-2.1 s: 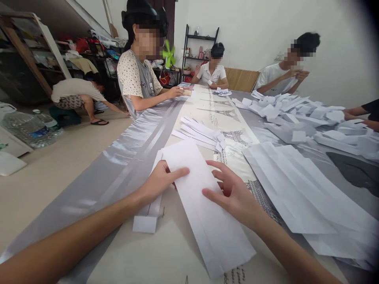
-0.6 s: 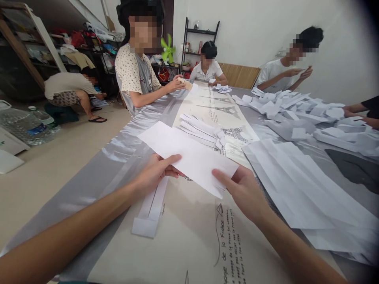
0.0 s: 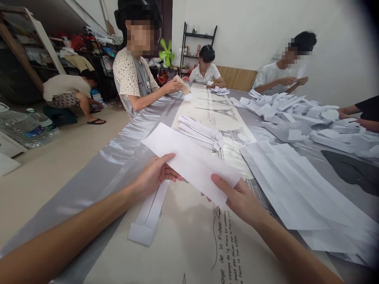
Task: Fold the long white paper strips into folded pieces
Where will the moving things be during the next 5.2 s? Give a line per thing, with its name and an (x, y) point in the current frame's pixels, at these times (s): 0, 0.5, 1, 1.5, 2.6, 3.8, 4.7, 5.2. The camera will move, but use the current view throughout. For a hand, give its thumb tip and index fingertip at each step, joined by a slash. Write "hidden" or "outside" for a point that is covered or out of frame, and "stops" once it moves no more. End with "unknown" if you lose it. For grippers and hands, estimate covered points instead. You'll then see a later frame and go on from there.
long white paper strip: (191, 163) (185, 164) (181, 166) (179, 169) (187, 181) (176, 171) (181, 167) (184, 182)
left hand: (178, 154)/(180, 164) (166, 144)/(160, 155) (160, 144)/(157, 149) (160, 144)/(160, 142) (172, 148)/(175, 153) (191, 170)/(175, 186) (163, 144)/(156, 145) (157, 158)/(158, 154)
right hand: (210, 174)/(198, 173) (206, 188)/(194, 174) (206, 184)/(193, 180) (204, 191)/(194, 167) (198, 188)/(197, 193) (201, 180)/(207, 194) (209, 174)/(211, 189) (210, 184)/(216, 196)

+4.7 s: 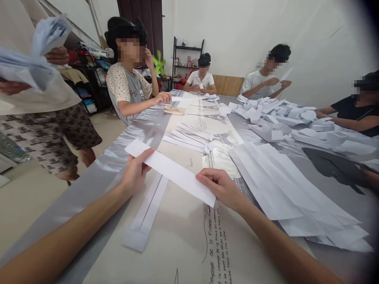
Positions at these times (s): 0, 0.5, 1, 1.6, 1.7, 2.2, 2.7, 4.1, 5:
long white paper strip: (172, 171) (175, 184) (169, 194) (169, 191) (167, 193) (160, 181) (159, 173) (166, 189) (168, 187)
stack of unfolded white paper strips: (285, 189) (285, 189) (285, 189) (285, 189) (285, 189) (282, 187) (285, 188) (281, 179) (283, 183)
left hand: (155, 150)/(149, 152) (150, 164)/(151, 160) (151, 169)/(153, 174) (148, 184)/(158, 179) (149, 189)/(157, 188) (155, 180)/(157, 182) (152, 174)/(155, 175) (159, 190)/(164, 190) (163, 186)/(169, 184)
right hand: (197, 176)/(200, 190) (199, 184)/(204, 195) (195, 193)/(200, 202) (200, 184)/(203, 192) (200, 179)/(201, 187) (213, 165)/(215, 156) (234, 161)/(228, 156) (262, 167)/(274, 155) (244, 169)/(244, 157)

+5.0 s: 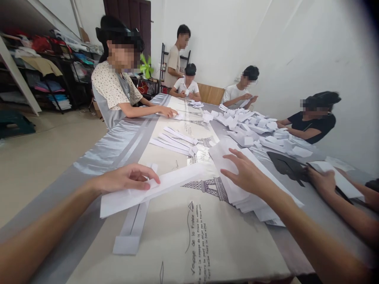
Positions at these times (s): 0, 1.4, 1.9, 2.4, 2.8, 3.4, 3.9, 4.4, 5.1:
long white paper strip: (155, 187) (177, 209) (173, 204) (181, 193) (183, 186) (180, 172) (185, 163) (183, 161) (184, 173)
left hand: (151, 185)/(156, 184) (183, 196)/(171, 201) (180, 188)/(164, 195) (179, 186)/(160, 195) (179, 179)/(166, 190) (178, 176)/(163, 186) (180, 183)/(165, 192) (181, 181)/(166, 190) (177, 176)/(171, 179)
right hand: (221, 169)/(222, 159) (193, 161)/(192, 166) (194, 161)/(193, 166) (201, 156)/(194, 163) (186, 166)/(187, 178) (189, 163)/(187, 177) (189, 163)/(191, 177) (185, 168)/(186, 180) (188, 165)/(192, 175)

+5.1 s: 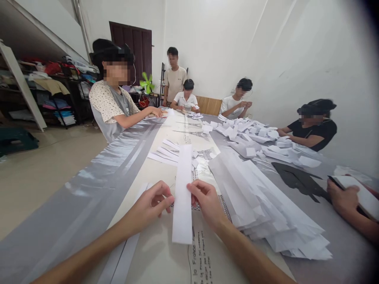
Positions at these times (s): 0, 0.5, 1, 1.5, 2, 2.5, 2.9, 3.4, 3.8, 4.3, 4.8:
long white paper strip: (183, 193) (174, 208) (178, 211) (177, 220) (182, 222) (180, 226) (178, 229) (180, 233) (180, 234) (182, 235) (178, 233)
left hand: (175, 198)/(169, 201) (176, 195)/(174, 203) (176, 196)/(167, 213) (171, 193)/(159, 205) (167, 187)/(163, 201) (156, 186)/(158, 180) (152, 183)/(156, 182) (153, 184)/(149, 188) (152, 184)/(149, 188) (154, 201)/(156, 201) (171, 210)/(161, 198)
right hand: (187, 185)/(192, 196) (177, 195)/(170, 201) (170, 205)/(165, 209) (170, 205)/(166, 213) (172, 202)/(170, 215) (174, 214)/(164, 198) (168, 222)/(158, 208) (169, 226)/(157, 210) (168, 226)/(157, 211) (169, 226)/(158, 213) (188, 257)/(171, 236)

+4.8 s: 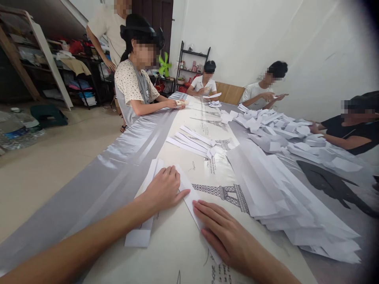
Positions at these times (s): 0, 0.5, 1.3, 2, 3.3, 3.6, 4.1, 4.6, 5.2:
long white paper strip: (196, 209) (202, 213) (202, 212) (200, 209) (204, 181) (195, 164) (204, 204) (204, 207) (201, 209)
left hand: (189, 189)/(180, 178) (196, 197)/(180, 177) (200, 201)/(183, 175) (186, 180)/(176, 173) (187, 183)/(184, 190) (191, 168)/(189, 178) (188, 188)/(186, 187) (184, 187)/(184, 188) (179, 178)/(183, 177)
right hand: (207, 230)/(191, 211) (213, 234)/(217, 242) (217, 230)/(215, 234) (233, 254)/(208, 231) (218, 177)/(214, 183) (219, 164)/(212, 156) (197, 192)/(202, 197) (190, 196)/(184, 183) (194, 197)/(184, 185)

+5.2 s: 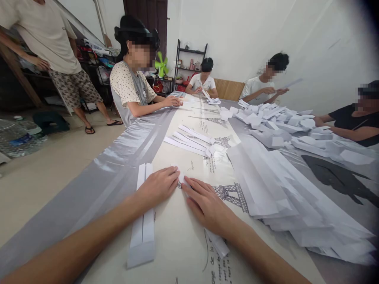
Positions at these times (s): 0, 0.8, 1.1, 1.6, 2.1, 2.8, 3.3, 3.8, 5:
long white paper strip: (200, 211) (200, 213) (200, 214) (196, 208) (203, 215) (202, 213) (201, 212) (202, 215) (195, 205)
left hand: (177, 179)/(181, 178) (173, 180)/(177, 183) (183, 180)/(176, 181) (180, 181)/(175, 185) (195, 194)/(179, 181) (201, 200)/(183, 175) (202, 201)/(182, 175) (202, 201)/(183, 176) (188, 184)/(178, 179)
right hand: (192, 199)/(181, 186) (191, 199)/(181, 190) (190, 199)/(179, 189) (207, 235)/(197, 220) (225, 251)/(215, 235) (228, 259)/(213, 248) (213, 240)/(219, 254) (242, 277)/(230, 276) (207, 215)/(196, 204)

